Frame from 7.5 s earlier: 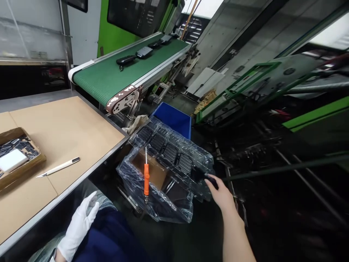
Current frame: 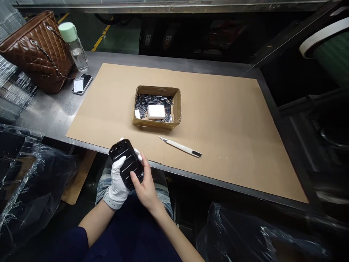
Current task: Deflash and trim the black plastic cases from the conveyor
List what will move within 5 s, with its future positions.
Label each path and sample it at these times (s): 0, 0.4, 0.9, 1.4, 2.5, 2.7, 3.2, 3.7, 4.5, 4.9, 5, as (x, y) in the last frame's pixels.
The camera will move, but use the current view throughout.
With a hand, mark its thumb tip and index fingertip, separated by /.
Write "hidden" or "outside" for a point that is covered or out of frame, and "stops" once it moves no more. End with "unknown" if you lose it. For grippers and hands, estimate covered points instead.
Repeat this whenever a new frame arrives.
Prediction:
black ribbed plastic case: (127, 164) (127, 167) (128, 166) (127, 166) (111, 162) (112, 162) (110, 156) (117, 150) (132, 173) stops
white utility knife: (181, 147) (181, 147) (181, 147) (181, 147) (181, 147) (181, 147) (181, 147) (181, 147) (146, 172) stops
left hand: (124, 156)/(131, 149) (124, 160)/(129, 149) (124, 158)/(132, 150) (122, 160)/(131, 148) (110, 156)/(107, 142) (110, 155)/(108, 141) (107, 148)/(115, 142) (111, 141)/(120, 138) (111, 161)/(124, 145) (115, 163)/(132, 152) (115, 163)/(132, 152)
right hand: (132, 172)/(140, 154) (137, 174)/(141, 156) (145, 171)/(143, 155) (134, 179)/(125, 169) (164, 139)/(163, 137) (155, 146)/(155, 149) (154, 149)/(153, 136) (152, 168)/(147, 157) (138, 171)/(132, 153) stops

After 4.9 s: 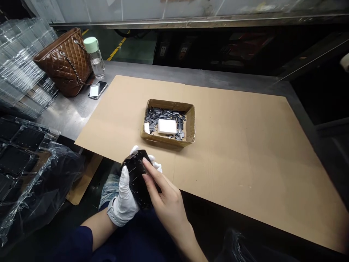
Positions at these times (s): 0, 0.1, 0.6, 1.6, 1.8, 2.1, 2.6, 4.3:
white utility knife: (154, 180) (154, 180) (162, 184) (148, 173) (148, 173) (148, 173) (149, 172) (182, 157)
white sponge block: (167, 127) (167, 127) (167, 127) (167, 127) (167, 127) (167, 127) (167, 127) (153, 148)
left hand: (124, 166)/(142, 157) (125, 166)/(141, 157) (128, 167)/(146, 161) (132, 170)/(146, 162) (131, 170)/(147, 162) (133, 170)/(145, 160) (129, 168)/(141, 158) unknown
right hand: (146, 176)/(141, 158) (146, 177)/(142, 158) (153, 180)/(149, 161) (148, 177)/(143, 157) (149, 177)/(142, 158) (148, 177)/(142, 156) (151, 175)/(143, 157) (143, 161)/(140, 145)

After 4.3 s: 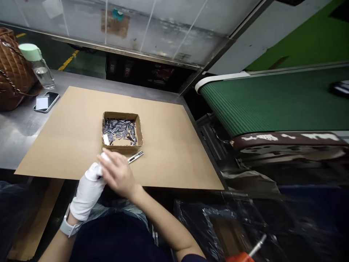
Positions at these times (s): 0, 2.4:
right hand: (101, 171)/(97, 157) (104, 166)/(107, 161)

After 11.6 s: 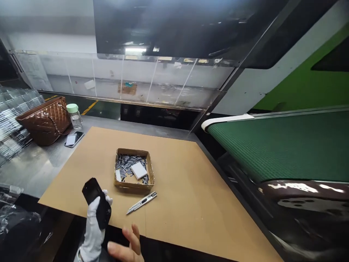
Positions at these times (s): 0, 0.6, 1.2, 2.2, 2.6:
black ribbed plastic case: (97, 202) (97, 210) (104, 225) stops
white utility knife: (142, 202) (146, 209) (113, 217) (114, 223) (114, 216)
left hand: (98, 200)/(105, 192) (83, 195)/(98, 185) (88, 208)/(102, 197) stops
right hand: outside (140, 209)/(140, 208) (107, 218)/(103, 198) (109, 222)/(103, 204) (112, 217)/(106, 197)

